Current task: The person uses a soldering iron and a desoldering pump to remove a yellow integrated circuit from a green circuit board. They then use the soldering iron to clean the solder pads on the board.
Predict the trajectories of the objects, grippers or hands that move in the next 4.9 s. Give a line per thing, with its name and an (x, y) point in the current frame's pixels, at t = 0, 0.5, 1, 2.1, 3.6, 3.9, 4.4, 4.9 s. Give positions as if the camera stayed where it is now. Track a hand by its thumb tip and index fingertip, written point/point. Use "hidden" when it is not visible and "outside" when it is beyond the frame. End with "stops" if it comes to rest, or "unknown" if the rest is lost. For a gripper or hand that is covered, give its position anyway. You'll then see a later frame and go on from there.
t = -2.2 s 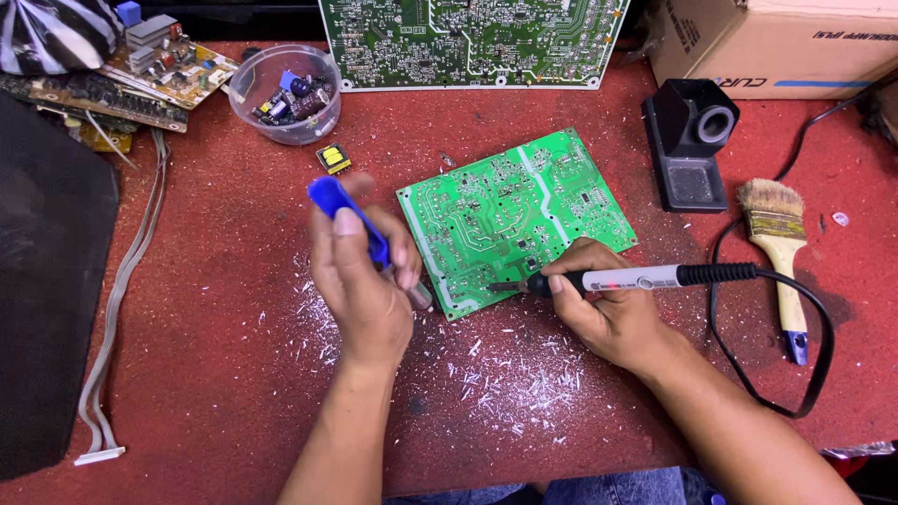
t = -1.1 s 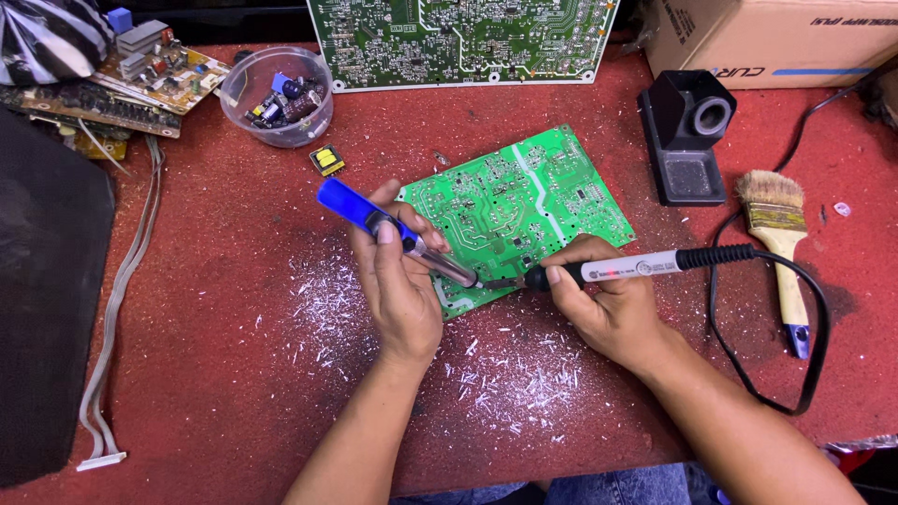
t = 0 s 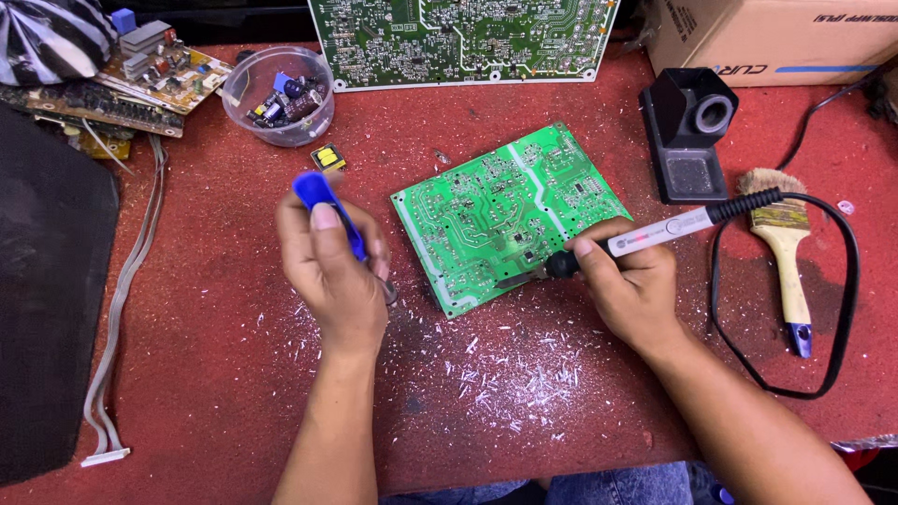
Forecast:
soldering iron: (638, 238) (630, 241) (620, 320) (610, 331) (626, 226) (623, 217) (620, 214) (628, 218)
blue and silver desoldering pump: (348, 240) (357, 238) (416, 233) (346, 244) (407, 243) (409, 243) (409, 244) (428, 246)
left hand: (320, 207)/(340, 181) (328, 220)/(342, 181) (429, 234)/(428, 196) (323, 223)/(310, 195) (408, 246)/(438, 219) (410, 245)/(439, 219) (420, 242)/(420, 207) (452, 246)/(440, 207)
right hand: (578, 240)/(570, 243) (570, 245)/(563, 252) (553, 305)/(551, 302) (539, 314)/(541, 308) (570, 240)/(561, 242) (569, 238)/(565, 242) (566, 232)/(565, 241) (570, 228)/(569, 240)

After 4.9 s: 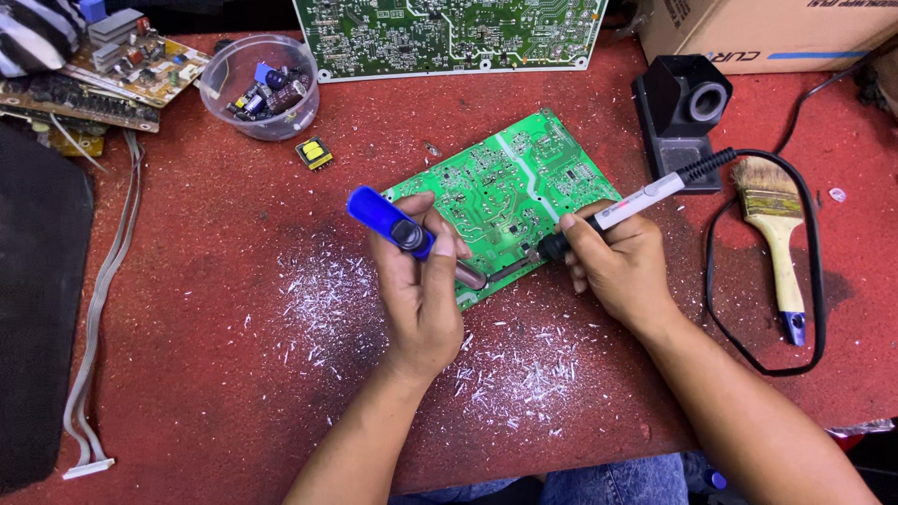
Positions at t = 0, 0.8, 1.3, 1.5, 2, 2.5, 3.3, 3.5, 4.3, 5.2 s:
soldering iron: (623, 209) (636, 219) (632, 230) (629, 242) (629, 259) (629, 267) (626, 279) (622, 302) (622, 328) (638, 276)
blue and silver desoldering pump: (420, 243) (317, 249) (342, 235) (379, 233) (404, 237) (402, 235) (403, 236) (403, 236) (406, 239) (415, 243)
left hand: (444, 242)/(431, 201) (251, 219)/(328, 249) (309, 215)/(316, 180) (367, 225)/(375, 185) (406, 237)/(413, 195) (410, 237)/(414, 194) (408, 236)/(415, 197) (408, 236)/(416, 198) (426, 235)/(411, 195) (435, 239)/(420, 201)
right hand: (564, 221)/(564, 233) (576, 225)/(576, 239) (568, 236)/(570, 247) (565, 245)/(568, 257) (564, 260)/(566, 262) (561, 265)/(565, 263) (555, 273)/(560, 270) (548, 285)/(553, 285) (543, 316)/(547, 315) (575, 301)/(561, 294)

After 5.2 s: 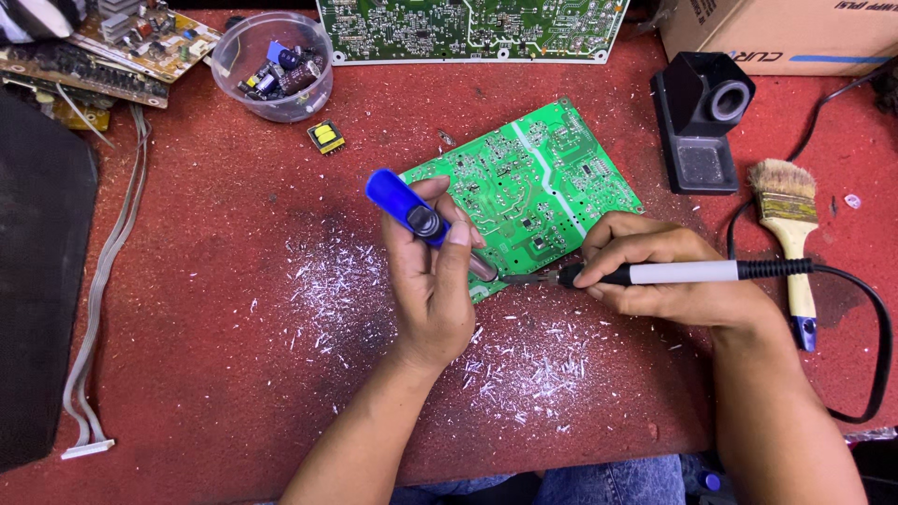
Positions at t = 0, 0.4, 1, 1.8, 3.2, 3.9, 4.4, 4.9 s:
soldering iron: (659, 274) (681, 250) (683, 219) (655, 203) (670, 202) (681, 196) (686, 192) (658, 210)
blue and silver desoldering pump: (435, 230) (470, 232) (330, 236) (397, 230) (373, 208) (374, 190) (354, 184) (369, 201)
left hand: (456, 227)/(442, 187) (503, 247)/(496, 205) (221, 230)/(350, 238) (383, 200)/(407, 177) (355, 180)/(370, 164) (379, 175)/(334, 118) (315, 186)/(372, 143) (339, 171)/(370, 141)
right hand: (593, 297)/(578, 289) (607, 263)/(594, 252) (594, 248)/(598, 218) (583, 226)/(585, 228) (602, 216)/(592, 212) (612, 207)/(615, 214) (618, 198)/(621, 204) (586, 231)/(590, 226)

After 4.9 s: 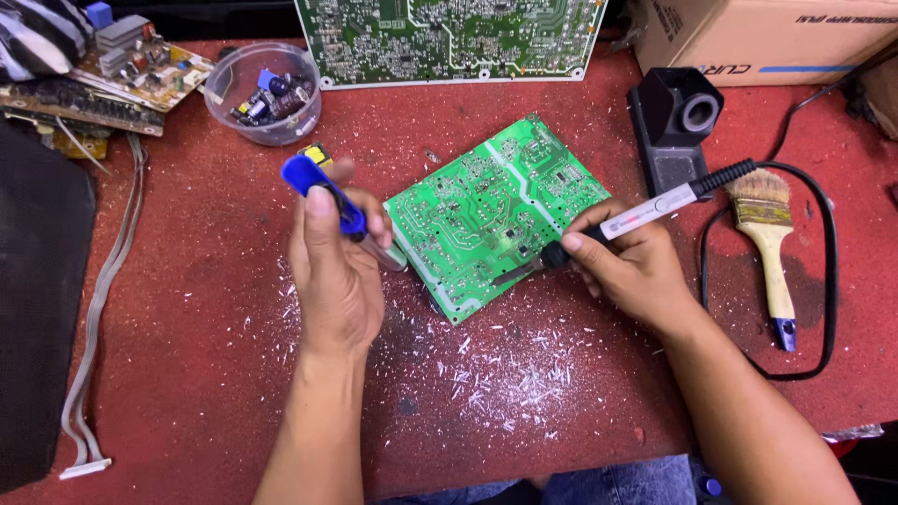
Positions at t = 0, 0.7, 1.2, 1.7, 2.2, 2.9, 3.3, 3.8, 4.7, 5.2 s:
soldering iron: (631, 219) (636, 217) (626, 224) (625, 222) (621, 233) (685, 209) (662, 243) (569, 282) (584, 249) (584, 249)
blue and silver desoldering pump: (349, 220) (347, 233) (362, 239) (396, 232) (404, 235) (435, 241) (353, 223) (334, 216) (414, 212) (407, 210)
small bright green circuit board: (497, 216) (497, 216) (497, 216) (497, 216) (497, 216) (497, 216) (497, 216) (502, 207) (512, 198) (511, 195)
left hand: (319, 194)/(350, 163) (293, 200)/(358, 170) (318, 208)/(340, 197) (369, 215)/(389, 184) (377, 216)/(400, 190) (453, 242)/(457, 203) (371, 218)/(365, 180) (378, 198)/(371, 205) (483, 234)/(401, 206) (493, 268)/(395, 185)
right hand: (564, 241)/(568, 236) (569, 237)/(573, 230) (563, 248)/(565, 240) (560, 244)/(565, 236) (552, 253)/(560, 243) (608, 211)/(615, 212) (587, 243)/(587, 218) (522, 260)/(526, 240) (526, 223)/(563, 198) (525, 223)/(561, 198)

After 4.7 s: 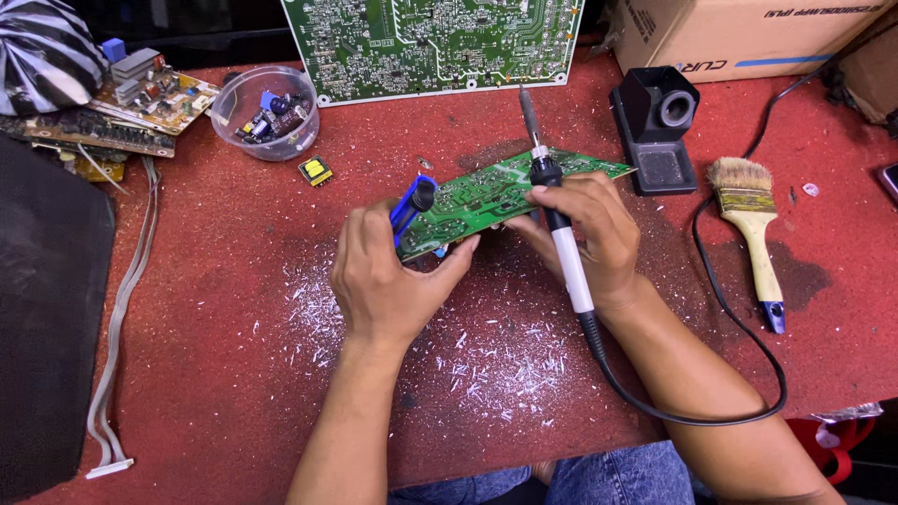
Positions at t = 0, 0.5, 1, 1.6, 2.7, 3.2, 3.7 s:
soldering iron: (563, 241) (563, 241) (559, 248) (556, 262) (641, 196) (693, 160) (643, 187)
blue and silver desoldering pump: (404, 215) (397, 213) (452, 352) (474, 333) (393, 266) (403, 337) (383, 265)
small bright green circuit board: (498, 199) (498, 197) (496, 201) (497, 206) (480, 196) (497, 227) (498, 196)
left hand: (470, 233)/(392, 210) (479, 263)/(385, 191) (438, 302)/(448, 296) (453, 295)/(447, 267) (406, 270)/(387, 264) (437, 331)/(416, 312) (408, 261)/(382, 261)
right hand: (509, 220)/(539, 194) (508, 220)/(538, 194) (506, 226)/(534, 202) (504, 237)/(532, 217) (584, 180)/(599, 147) (643, 147)/(644, 129) (599, 207)/(617, 145)

